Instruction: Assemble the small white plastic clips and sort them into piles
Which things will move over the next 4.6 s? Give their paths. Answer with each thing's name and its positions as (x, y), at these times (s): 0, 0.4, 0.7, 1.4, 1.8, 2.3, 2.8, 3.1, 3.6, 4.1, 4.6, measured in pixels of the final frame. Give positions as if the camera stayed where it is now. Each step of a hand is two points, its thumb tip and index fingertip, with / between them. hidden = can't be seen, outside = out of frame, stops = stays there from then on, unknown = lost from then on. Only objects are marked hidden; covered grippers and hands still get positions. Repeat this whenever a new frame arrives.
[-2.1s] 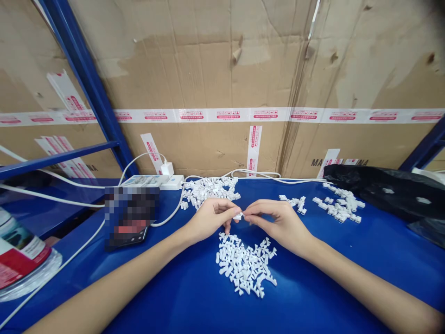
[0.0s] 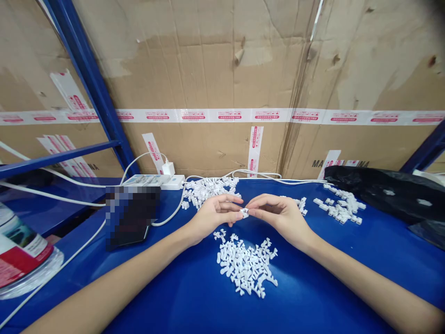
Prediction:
white plastic clip housing: (244, 213) (244, 215) (244, 214) (244, 214) (243, 215) (245, 215) (246, 216) (235, 206) hidden hidden hidden
white plastic clip housing: (275, 206) (275, 206) (275, 206) (275, 206) (275, 206) (275, 206) (275, 206) (275, 206) (275, 206) (271, 208) (267, 208)
left hand: (246, 217)/(243, 203) (245, 217)/(244, 204) (245, 216)/(243, 204) (244, 216)/(243, 204) (244, 217)/(242, 205) (246, 217)/(244, 207) (247, 219)/(247, 210) (243, 212)/(245, 203) (219, 197)/(223, 197) (217, 197)/(220, 198) (244, 232)/(244, 235)
right hand: (250, 211)/(249, 212) (249, 213)/(246, 214) (250, 212)/(246, 213) (250, 212)/(247, 215) (250, 217)/(245, 218) (251, 218)/(248, 217) (252, 220)/(246, 218) (257, 207)/(250, 199) (278, 197)/(280, 206) (271, 204)/(272, 210) (266, 205)/(269, 210)

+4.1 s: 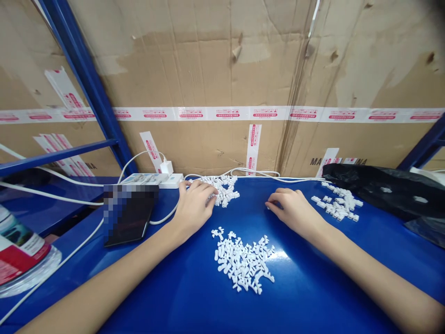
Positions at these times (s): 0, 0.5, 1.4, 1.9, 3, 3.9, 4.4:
white plastic clip housing: (268, 206) (264, 206) (255, 206) (248, 208) (245, 207) (243, 210) (242, 212)
small white plastic lever: hidden (233, 234) (238, 223) (240, 217) stops
left hand: (215, 195)/(218, 197) (241, 230)/(241, 233) (243, 217)/(242, 221) (242, 215)/(240, 218) (240, 214)/(240, 218) (241, 212)/(243, 217) (242, 216)/(243, 209)
right hand: (269, 202)/(269, 208) (264, 203)/(266, 208) (253, 209)/(252, 208) (246, 212)/(245, 214) (246, 211)/(245, 214) (244, 215)/(244, 218) (244, 217)/(244, 220)

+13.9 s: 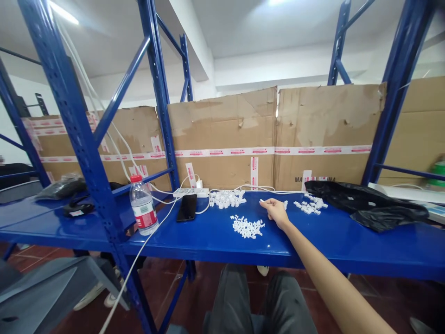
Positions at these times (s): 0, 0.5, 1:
white charging cable: (136, 259) (143, 243) (150, 225)

